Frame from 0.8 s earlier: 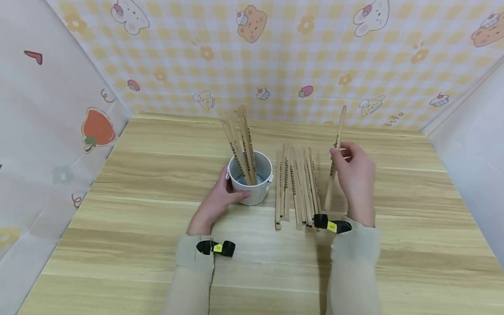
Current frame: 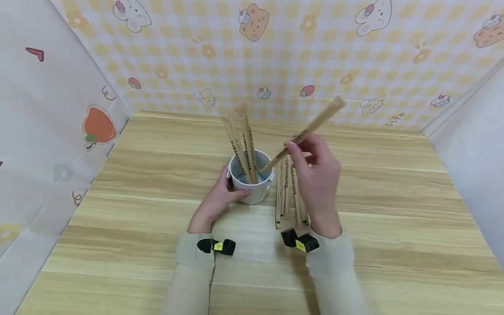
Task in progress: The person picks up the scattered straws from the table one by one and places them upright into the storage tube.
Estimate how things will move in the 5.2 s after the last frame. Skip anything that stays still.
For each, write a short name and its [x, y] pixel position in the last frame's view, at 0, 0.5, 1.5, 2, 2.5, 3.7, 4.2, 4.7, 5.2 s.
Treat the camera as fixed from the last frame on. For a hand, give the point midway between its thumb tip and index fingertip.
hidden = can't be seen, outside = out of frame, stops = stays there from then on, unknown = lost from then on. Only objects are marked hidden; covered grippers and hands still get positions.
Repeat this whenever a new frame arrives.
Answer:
paper-wrapped straw: [302, 136] [268, 149] [247, 144] [247, 144] [247, 144] hidden hidden hidden hidden
paper-wrapped straw: hidden hidden hidden [316, 183] [316, 182] [326, 163] [335, 129] [330, 123] [283, 132]
right hand: [288, 141] [262, 155] [300, 148] [320, 155] [313, 167] [325, 149] [330, 133] [310, 134] [274, 145]

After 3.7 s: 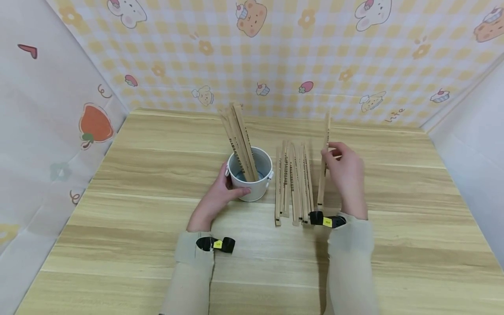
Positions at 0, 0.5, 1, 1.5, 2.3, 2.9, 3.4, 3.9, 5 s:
paper-wrapped straw: [324, 160] [334, 127] [329, 120] [282, 130] [266, 144] [264, 143] [250, 141] stops
right hand: [324, 146] [329, 130] [309, 131] [273, 143] [263, 154] [262, 155] [274, 149] [299, 146] [305, 166]

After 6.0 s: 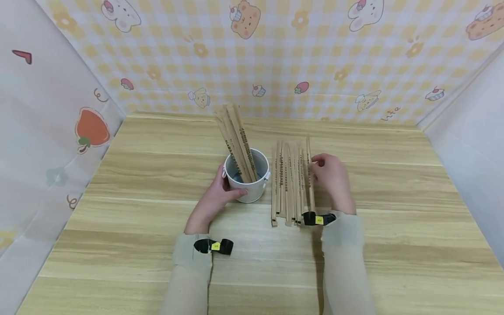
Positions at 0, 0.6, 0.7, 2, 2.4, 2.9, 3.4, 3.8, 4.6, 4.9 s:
paper-wrapped straw: [310, 173] [314, 134] [313, 132] [265, 147] [249, 145] hidden hidden hidden hidden hidden
paper-wrapped straw: hidden hidden hidden hidden hidden hidden [301, 180] [300, 180] [304, 178] [311, 164]
right hand: [308, 162] [313, 134] [312, 133] [264, 152] [268, 152] [288, 150] [300, 155] [299, 160] [303, 166] [309, 146]

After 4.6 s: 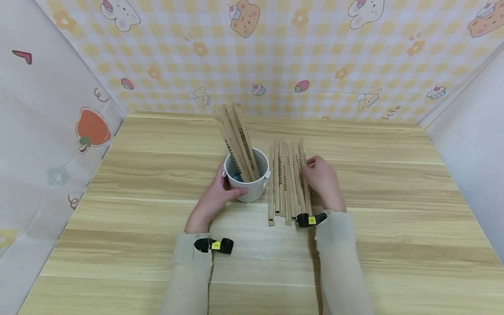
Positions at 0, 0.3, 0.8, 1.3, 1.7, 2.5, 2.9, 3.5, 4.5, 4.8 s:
paper-wrapped straw: [305, 177] [311, 163] [325, 125] [281, 135] [267, 145] [257, 141] stops
right hand: [304, 165] [309, 145] [318, 125] [274, 140] [264, 149] [263, 152] [275, 150] [288, 162] [299, 167] [300, 175]

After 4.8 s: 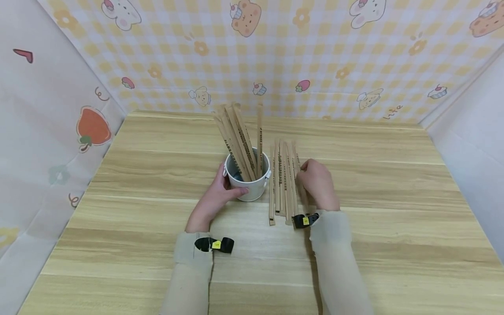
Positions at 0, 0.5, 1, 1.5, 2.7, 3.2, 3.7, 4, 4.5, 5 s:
paper-wrapped straw: [301, 179] [305, 177] [316, 136] [321, 119] [265, 142] [259, 140] stops
right hand: [300, 174] [303, 176] [313, 140] [299, 135] [263, 156] [270, 151] [284, 152] [291, 162] [286, 171] [289, 176]

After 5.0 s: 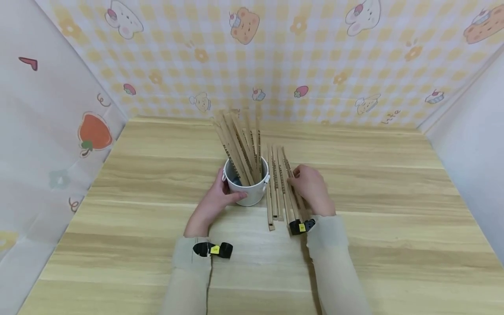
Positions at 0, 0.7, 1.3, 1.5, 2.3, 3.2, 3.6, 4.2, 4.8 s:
paper-wrapped straw: [293, 182] [296, 162] [306, 130] [287, 136] [264, 147] [259, 145] stops
right hand: [288, 179] [290, 157] [287, 143] [273, 149] [259, 163] [274, 155] [279, 168] [283, 182] [286, 182]

